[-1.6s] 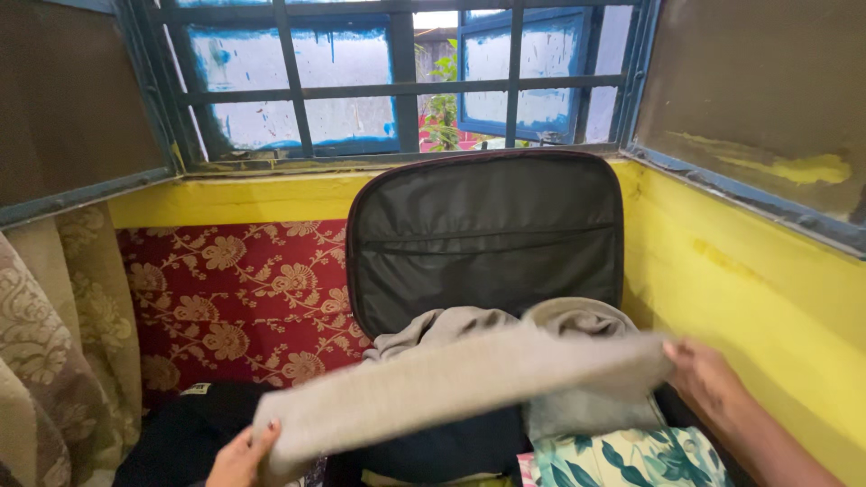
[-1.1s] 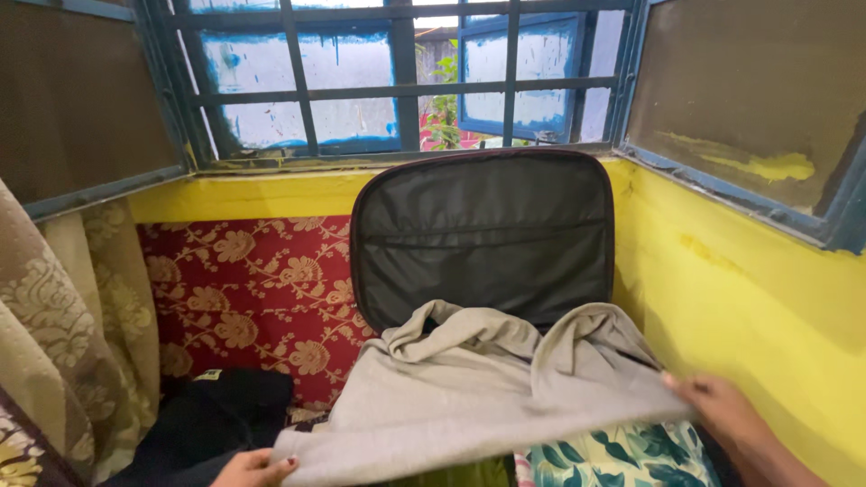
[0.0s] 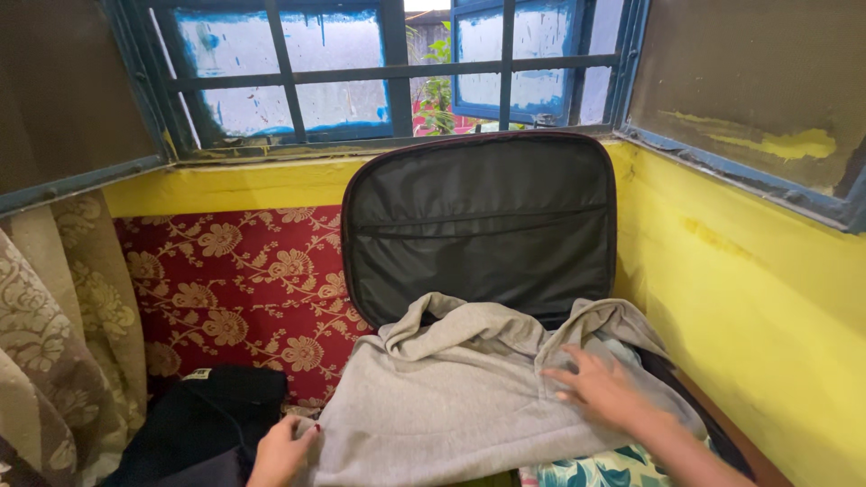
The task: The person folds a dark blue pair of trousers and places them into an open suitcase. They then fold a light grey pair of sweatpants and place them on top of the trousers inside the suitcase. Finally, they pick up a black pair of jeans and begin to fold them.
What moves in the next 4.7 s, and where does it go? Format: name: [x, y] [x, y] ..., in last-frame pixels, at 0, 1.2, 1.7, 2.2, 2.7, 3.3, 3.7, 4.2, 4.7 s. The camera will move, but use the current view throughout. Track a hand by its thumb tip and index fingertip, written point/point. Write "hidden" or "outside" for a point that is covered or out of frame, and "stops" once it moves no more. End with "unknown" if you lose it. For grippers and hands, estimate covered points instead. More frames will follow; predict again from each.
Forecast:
light grey sweatshirt-fabric garment: [480, 395] [482, 389] [489, 389] [506, 387] [502, 372] [498, 380] [499, 383] [487, 386] [488, 392]
left hand: [317, 426]/[305, 419] [389, 433]/[389, 407] [384, 461]/[376, 422] [515, 391]/[497, 367] [561, 398]/[554, 387] [578, 344]/[565, 327] [491, 350]/[474, 346] [377, 338]/[380, 353] [335, 398]/[329, 400]
right hand: [568, 395]/[552, 376] [518, 429]/[503, 396] [617, 428]/[612, 386] [676, 366]/[687, 341] [661, 359]/[676, 343] [573, 303]/[569, 290] [632, 376]/[633, 341] [651, 374]/[645, 356] [665, 410]/[643, 389]

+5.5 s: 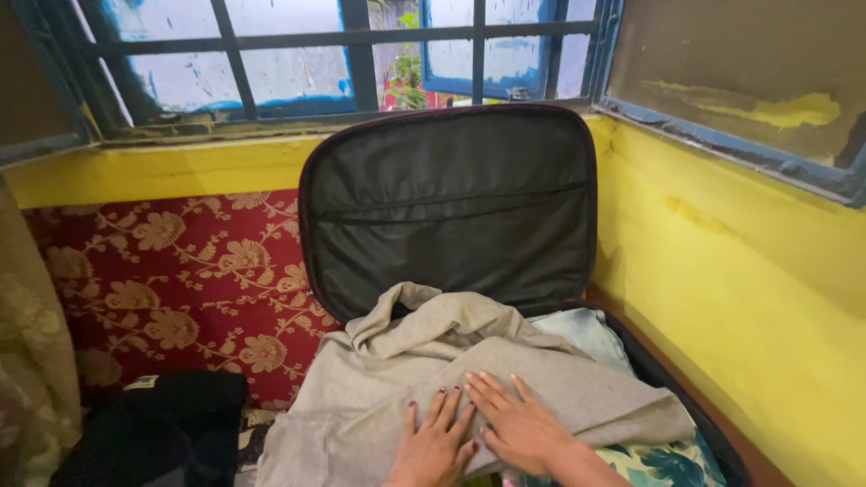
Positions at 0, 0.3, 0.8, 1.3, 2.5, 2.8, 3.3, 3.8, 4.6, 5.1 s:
light grey sweatshirt-fabric garment: [453, 386] [459, 391] [452, 392] [462, 380] [474, 360] [479, 339] [470, 342] [484, 371] [473, 358] [466, 370]
left hand: [470, 447]/[466, 404] [407, 453]/[400, 405] [351, 456]/[341, 414] [380, 366]/[355, 331] [386, 346]/[375, 326] [376, 258]/[374, 257] [451, 246]/[445, 240] [401, 344]/[395, 335] [430, 331]/[441, 312] [363, 324]/[363, 327]
right hand: [483, 435]/[471, 384] [515, 416]/[521, 365] [603, 406]/[619, 371] [525, 335]/[534, 300] [563, 305]/[560, 292] [567, 296]/[582, 297] [469, 277]/[472, 207] [648, 286]/[662, 235] [493, 342]/[488, 326] [499, 330]/[499, 316]

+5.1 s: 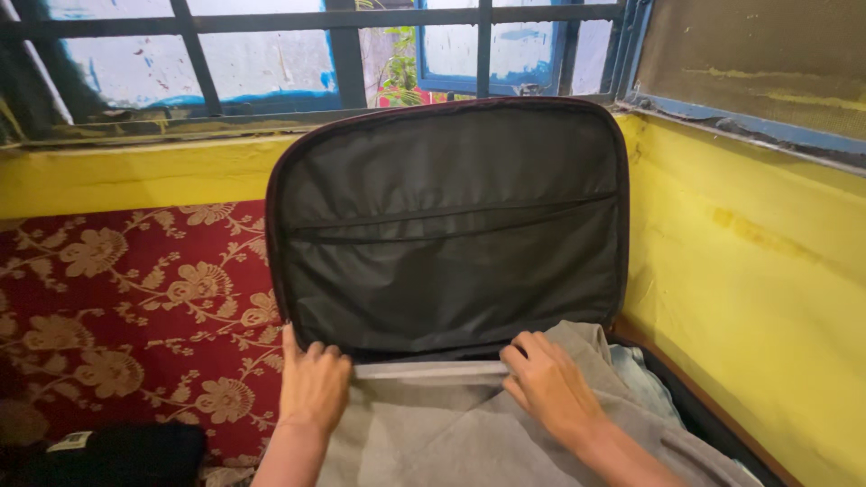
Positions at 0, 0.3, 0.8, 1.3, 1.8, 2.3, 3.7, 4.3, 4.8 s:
light grey sweatshirt-fabric garment: [467, 430] [456, 440] [456, 457] [444, 459] [447, 460] [431, 457] [489, 468] outside outside
left hand: [339, 370]/[340, 373] [293, 390]/[292, 383] [246, 461]/[254, 446] [222, 434]/[211, 418] [230, 432]/[228, 421] [188, 411]/[188, 400] [422, 452]/[424, 440] outside/[697, 478] [619, 448]/[609, 418]
right hand: [509, 379]/[509, 362] [512, 396]/[510, 373] [535, 406]/[524, 381] [534, 410]/[527, 387] [538, 403]/[533, 378] [542, 394]/[536, 367] outside/[688, 429] outside [728, 460]/outside

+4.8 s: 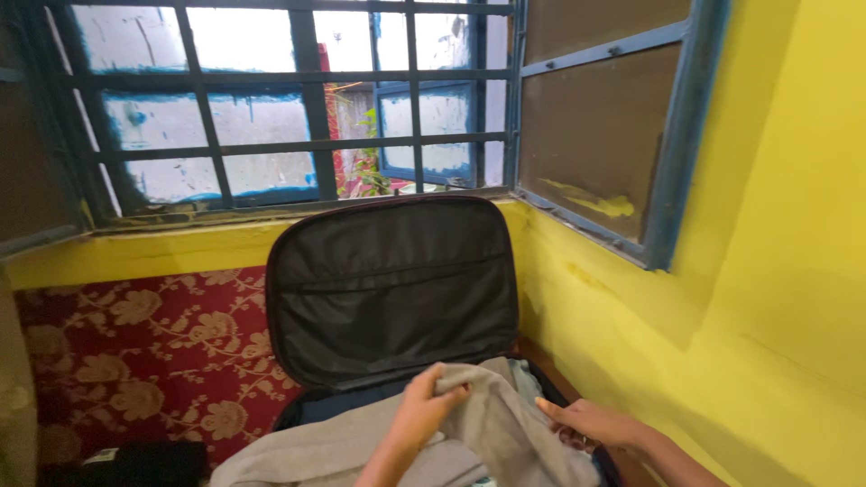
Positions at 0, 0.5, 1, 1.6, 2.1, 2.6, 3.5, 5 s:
light grey sweatshirt-fabric garment: [426, 436] [381, 425] [382, 435] [386, 434] [396, 434] [380, 438] [394, 439] [399, 436]
left hand: [464, 391]/[463, 378] [259, 368]/[261, 358] [230, 446]/[229, 439] [223, 449]/[223, 452] [216, 459]/[226, 463] [240, 463]/[223, 443] [366, 486]/[347, 429] [270, 443]/[268, 438]
right hand: [541, 405]/[556, 439] [533, 420]/[497, 405] [497, 391]/[501, 376] [502, 395]/[486, 382] [500, 367]/[508, 370] [480, 370]/[478, 355] [485, 416]/[494, 392] [330, 418]/[322, 431]

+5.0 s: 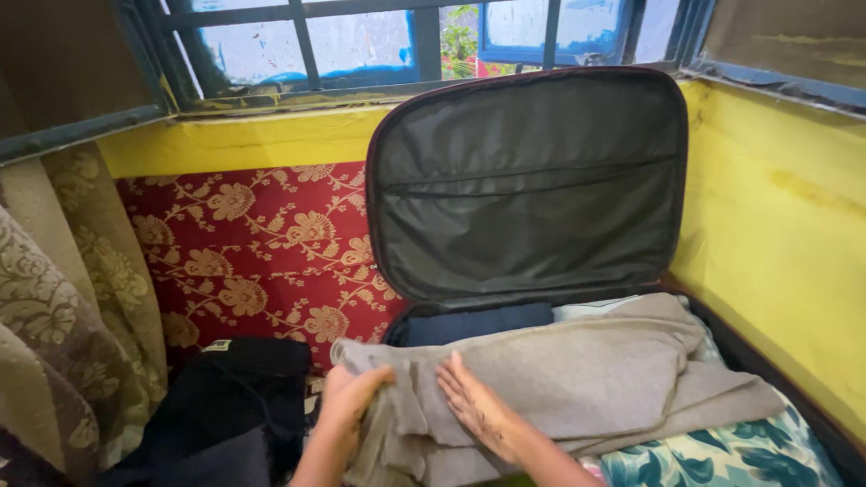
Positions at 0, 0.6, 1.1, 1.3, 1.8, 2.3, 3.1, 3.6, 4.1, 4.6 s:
light grey sweatshirt-fabric garment: [541, 386] [583, 367] [595, 374] [597, 370] [595, 374] [586, 373] [588, 376] [571, 374] [536, 371] [518, 392]
left hand: [390, 372]/[386, 364] [512, 325]/[517, 326] [539, 380]/[504, 338] [533, 374]/[508, 337] [527, 360]/[505, 328] [573, 404]/[521, 359] [627, 397]/[588, 355] [604, 391]/[571, 362] [490, 357]/[492, 356] [456, 368]/[452, 371]
right hand: [461, 356]/[443, 363] [540, 371]/[542, 351] [598, 364]/[604, 324] [551, 376]/[537, 337] [550, 356]/[564, 319] [645, 395]/[650, 353] [667, 335]/[695, 349] [627, 319]/[630, 316] [509, 420]/[513, 376] [556, 362]/[550, 335]

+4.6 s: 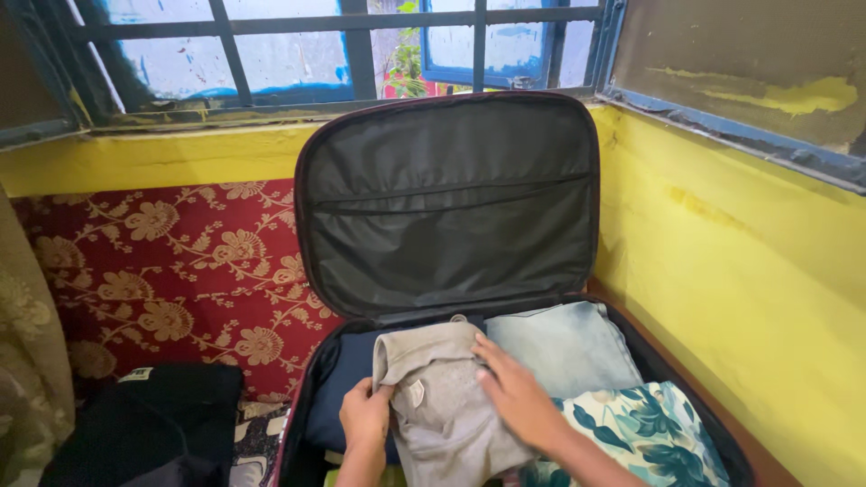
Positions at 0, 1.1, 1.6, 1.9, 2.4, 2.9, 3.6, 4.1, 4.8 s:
light grey sweatshirt-fabric garment: [447, 403] [446, 409] [451, 394] [455, 319] [428, 350] [398, 454] [407, 470] [411, 465] [400, 481]
left hand: [389, 383]/[386, 385] [412, 383]/[384, 378] [412, 346]/[384, 332] [350, 342]/[359, 377] [352, 335]/[378, 339] [353, 423]/[352, 410] outside/[409, 440] outside/[412, 448] [229, 479]/[195, 462]
right hand: [478, 372]/[475, 345] [453, 350]/[485, 337] [474, 341]/[476, 337] [496, 278]/[505, 283] [488, 347]/[480, 345] [441, 438]/[444, 422] outside/[415, 429] outside/[422, 437] [266, 458]/[265, 453]

